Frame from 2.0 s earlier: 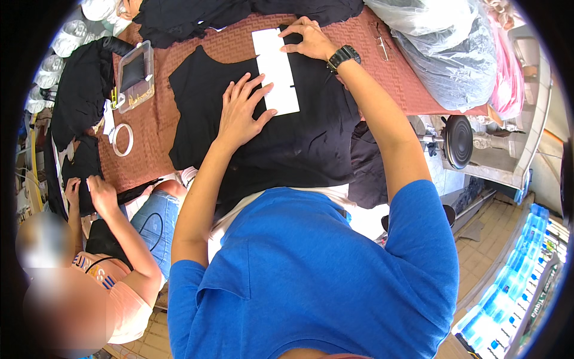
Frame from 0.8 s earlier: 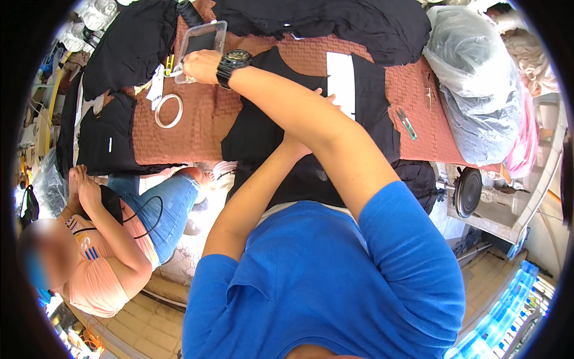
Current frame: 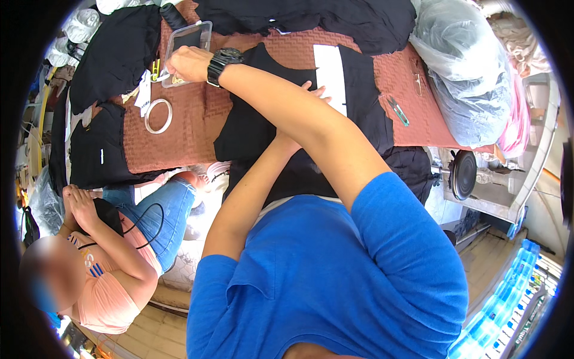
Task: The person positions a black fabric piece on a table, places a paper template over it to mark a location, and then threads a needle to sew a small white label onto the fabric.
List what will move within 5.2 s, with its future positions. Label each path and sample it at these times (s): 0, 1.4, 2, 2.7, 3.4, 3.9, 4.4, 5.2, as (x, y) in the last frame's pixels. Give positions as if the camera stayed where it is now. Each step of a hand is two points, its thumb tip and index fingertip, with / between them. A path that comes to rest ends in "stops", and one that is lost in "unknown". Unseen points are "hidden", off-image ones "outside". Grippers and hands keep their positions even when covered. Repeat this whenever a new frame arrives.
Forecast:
small gold label: (172, 76) (338, 93) (344, 104) (344, 103) (345, 105) stops
small strip of whitish tape: hidden hidden hidden hidden hidden (208, 57) (206, 58) (343, 97)
right hand: (177, 72)/(175, 70) (337, 96)/(332, 90) (348, 105)/(345, 101) (344, 102)/(348, 96) (347, 100)/(350, 94) (217, 60)/(224, 50) (210, 54)/(213, 53) (344, 102)/(343, 92)

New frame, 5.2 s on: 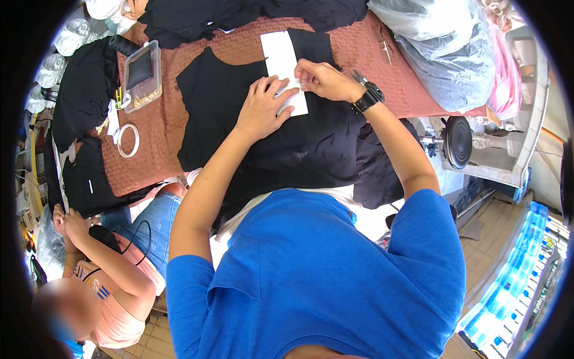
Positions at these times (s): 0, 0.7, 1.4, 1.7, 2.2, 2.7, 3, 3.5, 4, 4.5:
right hand: (303, 87)/(300, 76) (303, 82)/(298, 78) (306, 80)/(293, 72) (306, 80)/(293, 73) (308, 83)/(293, 74) (306, 82)/(293, 74) (306, 82)/(292, 74) (309, 81)/(302, 67) (315, 100)/(311, 88) (310, 106)/(305, 92)

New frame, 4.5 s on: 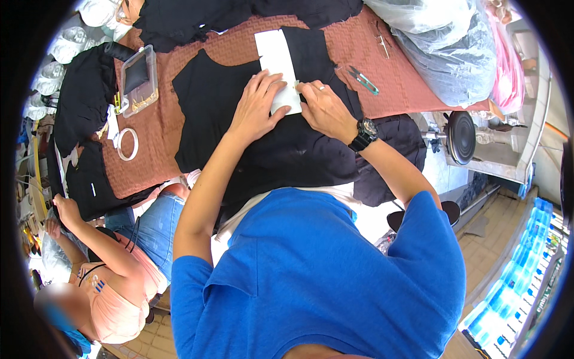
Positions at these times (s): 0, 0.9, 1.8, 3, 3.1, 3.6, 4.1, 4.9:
white notched paper template: (279, 69) (280, 69) outside outside stops
left hand: (287, 105)/(282, 81) (279, 101)/(268, 93) outside (296, 103)/(299, 89) (301, 105)/(299, 89) (299, 106)/(299, 92) (296, 106)/(298, 92) (289, 96)/(293, 85)
right hand: (305, 104)/(300, 90) (301, 111)/(300, 94) (300, 117)/(299, 98) (311, 85)/(311, 77) (302, 82)/(305, 77) (299, 83)/(302, 76) (297, 81)/(301, 73) (296, 75)/(304, 70)

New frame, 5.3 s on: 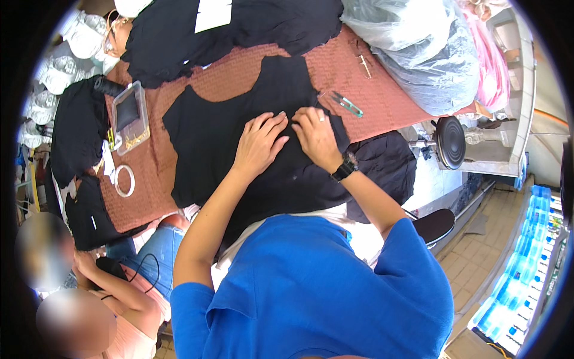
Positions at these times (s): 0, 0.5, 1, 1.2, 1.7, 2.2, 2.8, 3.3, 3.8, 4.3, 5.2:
sewing needle: hidden hidden hidden hidden hidden hidden (138, 103) (178, 96) (196, 75) (213, 80) (216, 82)
length of black thread: hidden hidden hidden hidden hidden hidden (137, 94) (176, 95) (181, 79) (217, 87) (218, 87)
left hand: (286, 139)/(286, 121) (287, 139)/(285, 118) (292, 141)/(288, 118) (292, 141)/(289, 118) (164, 117)/(154, 106) (132, 107)/(127, 104) (136, 94)/(137, 93) (180, 100)/(165, 89) (176, 92)/(169, 86) (215, 95)/(215, 95) (214, 92)/(215, 93)
right hand: (296, 127)/(296, 120) (295, 129)/(295, 119) (299, 126)/(299, 117) (300, 125)/(300, 116) outside (233, 123)/(233, 90) (199, 109)/(192, 93) (188, 100)/(185, 96) (211, 80)/(201, 79) (216, 75)/(212, 78) (222, 81)/(218, 82)

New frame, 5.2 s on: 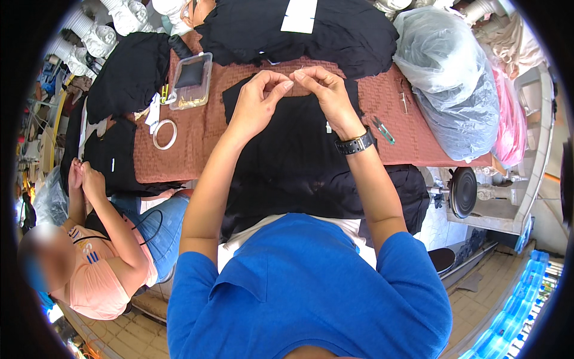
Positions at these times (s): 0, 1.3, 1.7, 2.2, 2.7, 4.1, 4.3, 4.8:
sewing needle: (292, 74) (309, 98) (274, 135) hidden hidden (291, 116) hidden hidden
length of black thread: (292, 80) (287, 114) (261, 159) (265, 125) (278, 112) (298, 119) (296, 117) (301, 120)
green thread snips: (384, 130) (384, 130) (384, 130) (384, 130) (384, 130) (384, 130) (379, 123) (330, 116)
left hand: (288, 83)/(286, 85) (249, 130)/(249, 138) (235, 171)/(238, 181) (230, 101)/(237, 105) (224, 115)/(232, 115) (286, 109)/(279, 86) (292, 116)/(284, 87) (295, 124)/(295, 90)
right hand: (299, 76)/(293, 76) (320, 96)/(315, 99) (286, 133)/(274, 132) (290, 136)/(280, 145) (308, 117)/(307, 116) (315, 119)/(319, 113) (374, 123)/(384, 118) (325, 116)/(326, 115)

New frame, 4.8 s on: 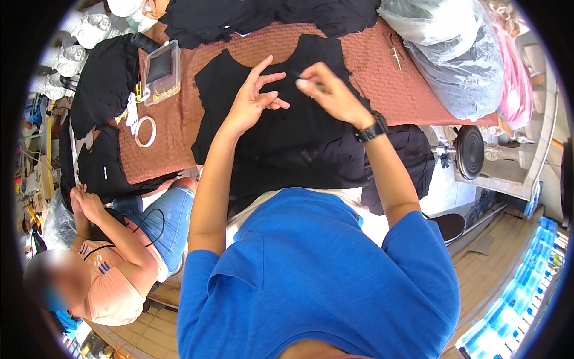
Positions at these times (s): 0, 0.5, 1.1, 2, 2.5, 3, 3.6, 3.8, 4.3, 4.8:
sewing needle: hidden hidden (277, 99) (269, 86) (274, 78) (272, 71) (282, 68) (284, 67) (273, 70) (290, 56)
length of black thread: (281, 89) (279, 90) (277, 91) (249, 80) (244, 81) (250, 76) (269, 73) (262, 73) (272, 73) (279, 83)
green thread snips: (309, 81) (292, 84) (329, 81) (377, 82) stops
left hand: (275, 94)/(270, 58) (281, 97)/(276, 58) (273, 94)/(270, 58) (228, 71)/(218, 59) (213, 82)/(200, 71) (223, 84)/(222, 73) (257, 79)/(256, 79) (239, 74)/(240, 77) (270, 77)/(269, 73) (265, 110)/(264, 112)
right hand: (306, 81)/(308, 79) (281, 85)/(287, 91) (341, 62)/(346, 66) (274, 90)/(274, 86) (280, 79)/(280, 77) (280, 73)/(278, 69) (291, 69)/(290, 65) (292, 70)/(291, 65) (284, 71)/(285, 69) (298, 59)/(302, 61)

